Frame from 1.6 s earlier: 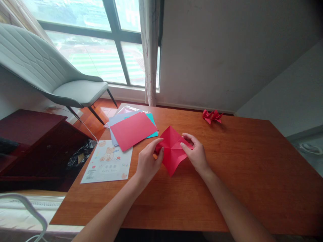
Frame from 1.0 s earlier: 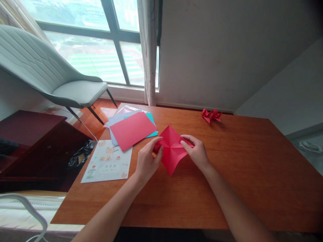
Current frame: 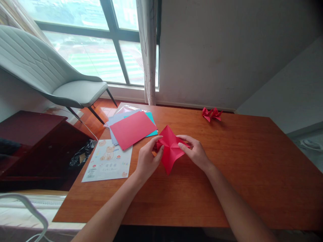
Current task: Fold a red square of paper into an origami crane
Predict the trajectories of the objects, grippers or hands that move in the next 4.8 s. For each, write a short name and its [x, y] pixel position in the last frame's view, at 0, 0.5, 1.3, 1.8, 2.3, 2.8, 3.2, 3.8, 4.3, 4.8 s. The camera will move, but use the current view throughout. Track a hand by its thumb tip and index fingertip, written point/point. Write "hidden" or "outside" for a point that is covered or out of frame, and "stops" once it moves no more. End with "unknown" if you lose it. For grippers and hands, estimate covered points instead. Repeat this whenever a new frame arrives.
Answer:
creased red paper square: [170, 147] [170, 144] [171, 142] [172, 141] [171, 141] [178, 143] [179, 144] [179, 145] [178, 146] [178, 148]
left hand: [162, 147]/[163, 138] [161, 144]/[161, 135] [163, 145]/[159, 132] [163, 146]/[164, 135] [162, 145]/[162, 135] [172, 160]/[173, 138] [171, 163]/[174, 139] [173, 166]/[170, 134] [175, 166]/[169, 134] [177, 165]/[175, 139]
right hand: [179, 144]/[176, 138] [176, 150]/[173, 133] [175, 148]/[175, 141] [176, 145]/[177, 144] [176, 146]/[175, 147] [175, 145]/[173, 140] [178, 145]/[176, 140] [178, 149]/[175, 143] [177, 150]/[174, 145] [175, 154]/[173, 155]

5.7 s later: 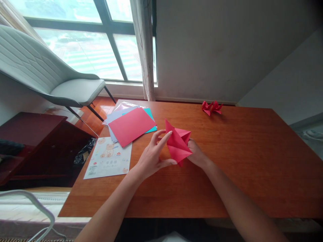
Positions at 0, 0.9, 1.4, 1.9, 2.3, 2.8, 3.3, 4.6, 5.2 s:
creased red paper square: [177, 143] [176, 144] [176, 144] [175, 143] [175, 140] [173, 140] [174, 139] [169, 137] [167, 137]
left hand: [177, 164]/[172, 133] [177, 162]/[171, 132] [177, 159]/[171, 132] [176, 157]/[171, 133] [170, 151]/[171, 135] [172, 153]/[167, 129] [171, 153]/[167, 129] [158, 137]/[157, 139] [155, 135]/[152, 143]
right hand: [174, 148]/[172, 148] [175, 148]/[176, 151] [174, 149]/[173, 150] [169, 154]/[167, 146] [174, 148]/[173, 149] [174, 148]/[175, 153] unknown

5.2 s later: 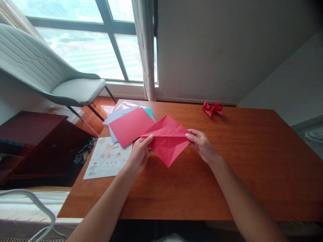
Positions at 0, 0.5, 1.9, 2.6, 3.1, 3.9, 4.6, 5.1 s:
left hand: [155, 136]/[153, 143] [157, 137]/[158, 140] [156, 135]/[157, 137] [159, 138]/[157, 132] [159, 137]/[154, 129] [163, 140]/[158, 132] [161, 139]/[151, 125] [160, 139]/[151, 125]
right hand: [185, 135]/[181, 134] [185, 134]/[182, 131] [183, 136]/[182, 128] [184, 135]/[185, 123] [182, 136]/[181, 130] stops

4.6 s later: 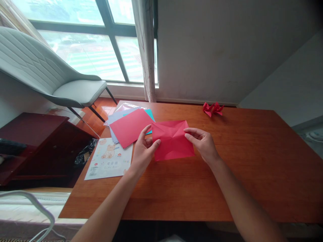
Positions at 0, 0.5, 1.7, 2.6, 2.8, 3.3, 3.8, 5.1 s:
creased red paper square: [171, 138] [171, 138] [171, 146] [173, 152] [173, 154] [178, 161] [179, 164] [176, 161]
left hand: [162, 140]/[152, 126] [161, 139]/[152, 125] [169, 148]/[168, 140] [169, 147]/[169, 147] [169, 147]/[168, 149] [170, 151]/[171, 154] [173, 153]/[172, 156] [165, 154]/[169, 155]
right hand: [185, 135]/[184, 131] [185, 136]/[184, 132] [174, 151]/[169, 137] [176, 151]/[175, 149] [177, 152]/[178, 149] [178, 152]/[178, 154] [177, 153]/[177, 156] [180, 152]/[179, 155]

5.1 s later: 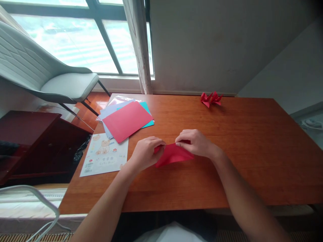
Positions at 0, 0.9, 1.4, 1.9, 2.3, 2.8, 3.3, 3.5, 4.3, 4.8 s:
creased red paper square: [173, 153] [170, 142] [172, 145] [172, 134] [174, 129] [175, 131] [174, 124] [172, 126] [170, 133] [167, 128]
left hand: [162, 147]/[166, 148] [152, 135]/[154, 138] [154, 137]/[157, 139] [152, 134]/[155, 135] [160, 142]/[166, 139] [159, 142]/[166, 138] [154, 132]/[150, 120] [153, 130]/[153, 124] [160, 135]/[158, 136] [154, 132]/[153, 129]
right hand: [177, 144]/[176, 147] [189, 132]/[187, 135] [185, 136]/[181, 139] [185, 124]/[183, 123] [185, 121]/[184, 121] [188, 120]/[186, 119] [188, 121]/[187, 118] [187, 124]/[184, 122] [182, 128]/[182, 118] [182, 128]/[182, 118]

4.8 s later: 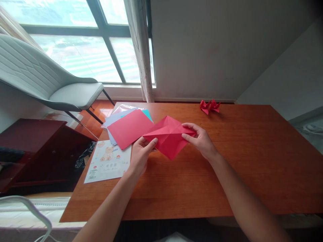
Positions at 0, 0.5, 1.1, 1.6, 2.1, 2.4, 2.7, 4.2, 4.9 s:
creased red paper square: [169, 135] [168, 137] [173, 140] [169, 138] [168, 137] [170, 137] [169, 145] [171, 152] [177, 146]
left hand: [157, 139]/[156, 136] [153, 137]/[152, 134] [162, 143]/[160, 132] [159, 141]/[156, 135] [159, 141]/[156, 135] [168, 148]/[168, 142] [166, 146]/[167, 143] [164, 146]/[166, 147] [161, 146]/[163, 146]
right hand: [183, 135]/[183, 126] [182, 140]/[180, 132] [186, 131]/[190, 115] [182, 135]/[181, 124] [185, 133]/[183, 126] [172, 147]/[168, 140] [174, 146]/[170, 147] [177, 145]/[177, 148] [184, 135]/[178, 137]

